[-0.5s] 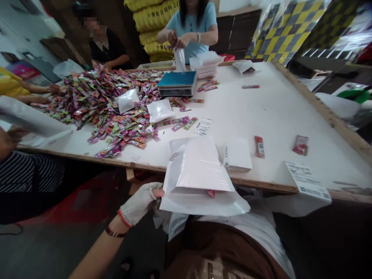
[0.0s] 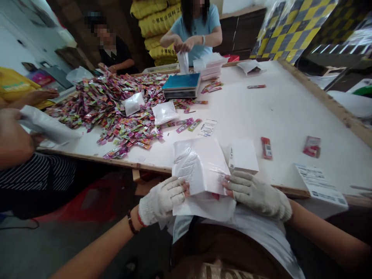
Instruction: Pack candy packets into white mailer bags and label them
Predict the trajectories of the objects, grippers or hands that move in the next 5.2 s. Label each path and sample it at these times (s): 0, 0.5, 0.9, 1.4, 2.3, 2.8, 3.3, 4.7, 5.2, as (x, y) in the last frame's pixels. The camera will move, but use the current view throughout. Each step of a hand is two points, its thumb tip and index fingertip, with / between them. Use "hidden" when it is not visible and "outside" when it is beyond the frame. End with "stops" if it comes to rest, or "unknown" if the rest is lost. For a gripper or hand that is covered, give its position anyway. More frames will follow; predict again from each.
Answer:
large white mailer bag: (202, 175) (202, 165) (205, 164) (200, 165) (201, 164) (201, 164) (206, 169) (187, 138) hidden
printed shipping label: (319, 185) (319, 185) (319, 185) (306, 182) (308, 217) (246, 182) (204, 158) hidden hidden
strip of shipping labels: (208, 129) (208, 129) (208, 129) (208, 129) (208, 129) (208, 129) (208, 129) (208, 129) (196, 149)
left hand: (177, 203)/(192, 194) (174, 181)/(177, 183) (196, 183)/(198, 170) (257, 206)/(269, 185) (333, 208)/(338, 221) unknown
right hand: (239, 193)/(225, 194) (242, 176)/(244, 186) (241, 177)/(240, 181) (331, 183)/(342, 192) (359, 210)/(340, 211) unknown

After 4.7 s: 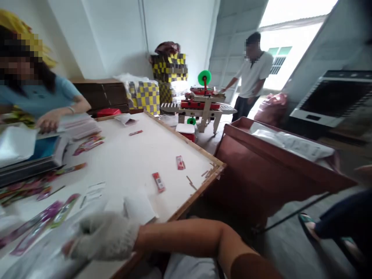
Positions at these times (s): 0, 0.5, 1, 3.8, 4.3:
small white mailer bag: outside outside outside hidden (59, 248)
strip of shipping labels: (93, 195) (83, 244) (86, 252) (53, 264) (53, 264)

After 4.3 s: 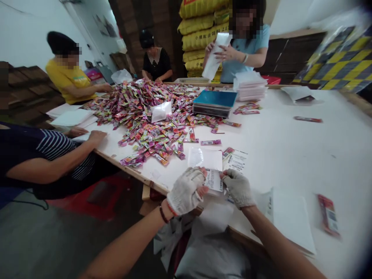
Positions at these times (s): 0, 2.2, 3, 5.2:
small white mailer bag: (162, 112) (198, 174) (194, 173) (194, 173)
strip of shipping labels: (230, 182) (230, 182) (235, 206) hidden
left hand: (207, 188)/(210, 174) (181, 162)/(182, 156) (230, 192)/(231, 197) unknown

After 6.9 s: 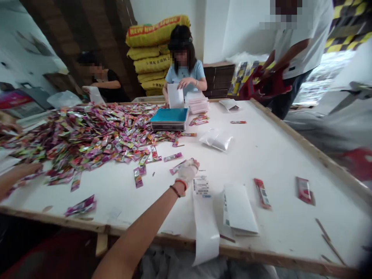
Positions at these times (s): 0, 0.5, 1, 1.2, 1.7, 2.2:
small white mailer bag: (217, 139) (223, 148) (233, 160) stops
strip of shipping labels: (204, 211) (204, 211) (202, 210) (205, 215) (212, 238) (201, 204)

